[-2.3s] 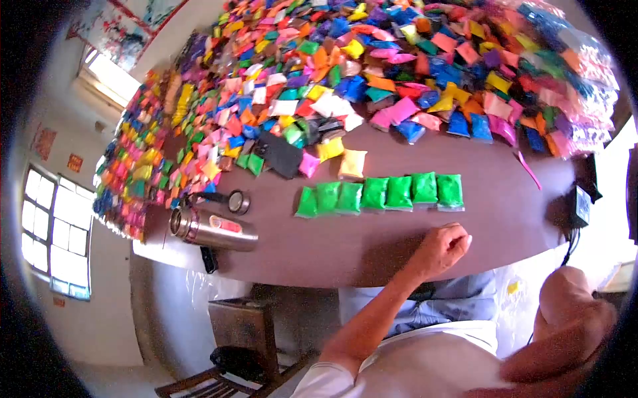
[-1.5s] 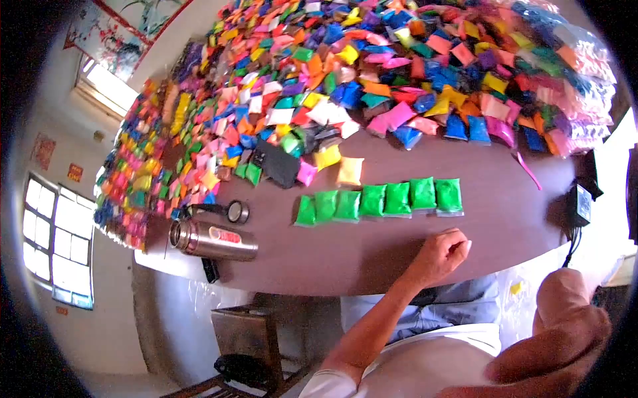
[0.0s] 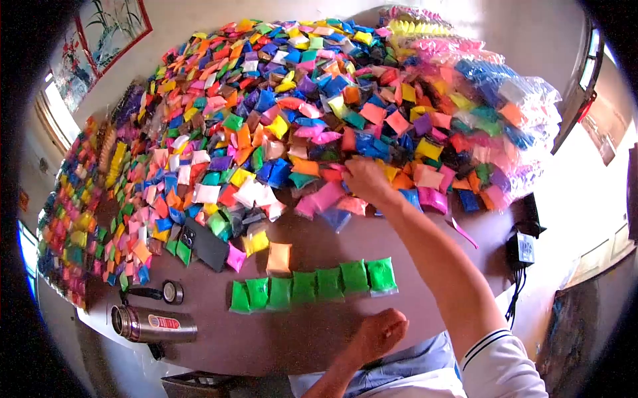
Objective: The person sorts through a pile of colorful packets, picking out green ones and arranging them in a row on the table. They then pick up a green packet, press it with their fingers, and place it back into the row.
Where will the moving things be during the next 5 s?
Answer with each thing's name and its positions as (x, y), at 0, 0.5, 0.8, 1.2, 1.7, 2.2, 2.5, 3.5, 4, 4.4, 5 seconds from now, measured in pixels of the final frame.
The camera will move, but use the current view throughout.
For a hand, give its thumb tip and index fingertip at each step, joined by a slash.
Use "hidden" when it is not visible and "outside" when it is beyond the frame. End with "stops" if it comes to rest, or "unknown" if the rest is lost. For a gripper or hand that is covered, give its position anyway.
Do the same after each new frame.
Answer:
green packet: hidden hidden hidden (332, 148) (393, 241) (409, 307) (411, 305) (407, 300) stops
left hand: (402, 325)/(398, 326) (404, 326)/(400, 325) (402, 325)/(400, 324) (398, 323)/(396, 324) (390, 313)/(393, 319) (392, 312)/(392, 309) (396, 312)/(394, 316) (395, 312)/(396, 316) (398, 313)/(396, 314) (398, 314)/(394, 317) (400, 315)/(397, 320)
right hand: (346, 172)/(350, 170) (328, 172)/(327, 169) (338, 162)/(330, 146) (339, 154)/(339, 143) (397, 249)/(393, 251) (410, 318)/(404, 315) (409, 306)/(404, 301) (405, 306)/(399, 302) (415, 305)/(407, 304) (414, 295)/(402, 297) (412, 291)/(403, 292)

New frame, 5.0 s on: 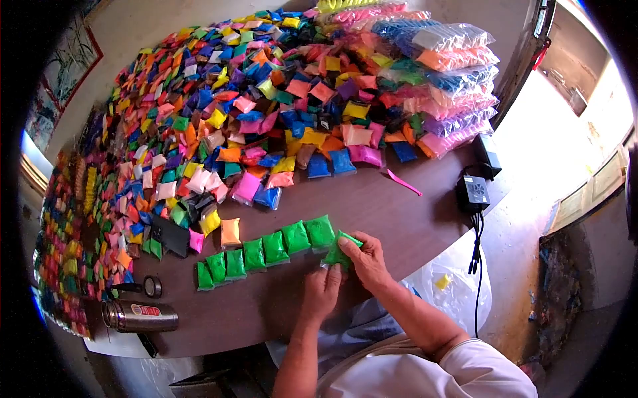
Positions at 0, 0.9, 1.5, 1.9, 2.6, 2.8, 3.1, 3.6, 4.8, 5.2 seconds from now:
green packet: (341, 250) (342, 248) (353, 247) (349, 254) (346, 252) (348, 252) (348, 254) (353, 243) (342, 222) (342, 222)
left hand: (338, 266)/(340, 273) (337, 266)/(340, 274) (332, 267)/(344, 275) (343, 269)/(342, 276) (337, 266)/(339, 277) (339, 267)/(339, 277) (341, 268)/(340, 277) (340, 267)/(340, 278) (342, 272)/(343, 281) (347, 282)/(345, 282)
right hand: (343, 241)/(336, 243) (343, 259)/(333, 245) (350, 256)/(346, 250) (345, 254)/(343, 257) (343, 252)/(336, 254) (345, 248)/(339, 254) (346, 246)/(339, 253) (351, 241)/(348, 244) (295, 170)/(292, 168) (264, 147)/(259, 143)

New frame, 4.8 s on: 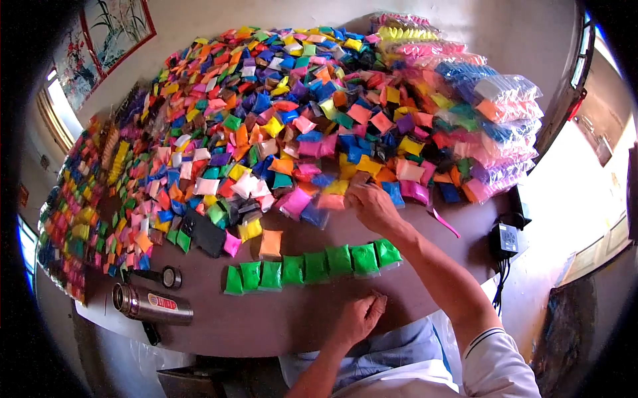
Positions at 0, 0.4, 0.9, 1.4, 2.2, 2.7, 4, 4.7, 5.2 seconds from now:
green packet: hidden hidden hidden hidden (382, 287) (388, 287) (392, 292) (395, 290) (390, 288)
right hand: (353, 196)/(349, 193) (319, 166)/(314, 160) (320, 164)/(321, 159) (315, 160)/(319, 156) (391, 278)/(383, 272) (387, 286)/(380, 289) (399, 302)/(385, 288) (391, 287)/(385, 295) (388, 297)/(381, 297)

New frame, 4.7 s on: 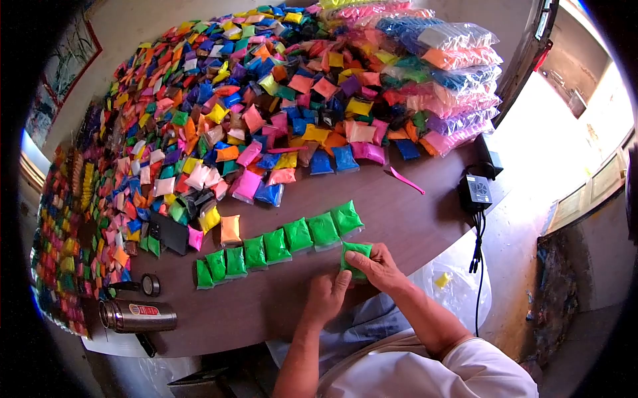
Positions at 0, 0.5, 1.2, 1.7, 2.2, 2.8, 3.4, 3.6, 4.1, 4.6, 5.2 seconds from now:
green packet: (356, 258) (351, 256) (349, 259) (353, 257) (353, 258) (353, 256) (349, 256) (351, 256) (354, 260) (377, 208) (367, 207)
left hand: (346, 271)/(349, 271) (340, 270)/(346, 283) (336, 269)/(344, 279) (345, 271)/(347, 278) (346, 271)/(348, 281) stops
right hand: (350, 255)/(347, 265) (349, 266)/(344, 267) (353, 253)/(346, 266) (349, 261)/(346, 264) (353, 253)/(349, 259) (350, 264)/(343, 259) (353, 254)/(348, 254) (351, 258)/(346, 258) (347, 264)/(344, 265) (376, 212)/(384, 205) (363, 209)/(366, 196)

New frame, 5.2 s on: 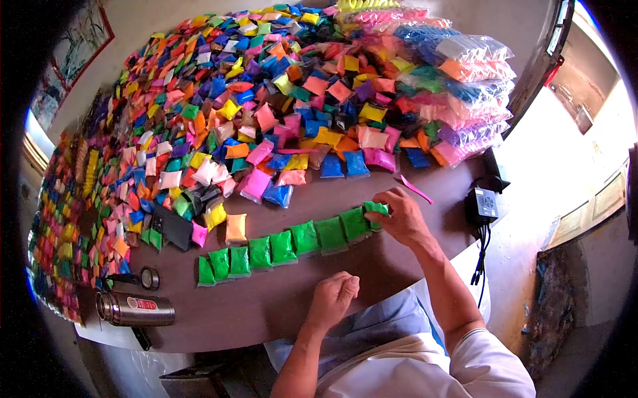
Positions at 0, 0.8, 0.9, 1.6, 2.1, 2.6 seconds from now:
green packet: (239, 261) (239, 261) (239, 261) (234, 257) (224, 267) (224, 267)
green packet: (259, 252) (259, 252) (259, 252) (259, 252) (248, 256) (244, 260)
right hand: (373, 216)/(377, 203) (284, 294)/(271, 273) (256, 309)/(240, 289) (227, 312)/(216, 279) (259, 305)/(251, 273) (290, 291)/(291, 254)

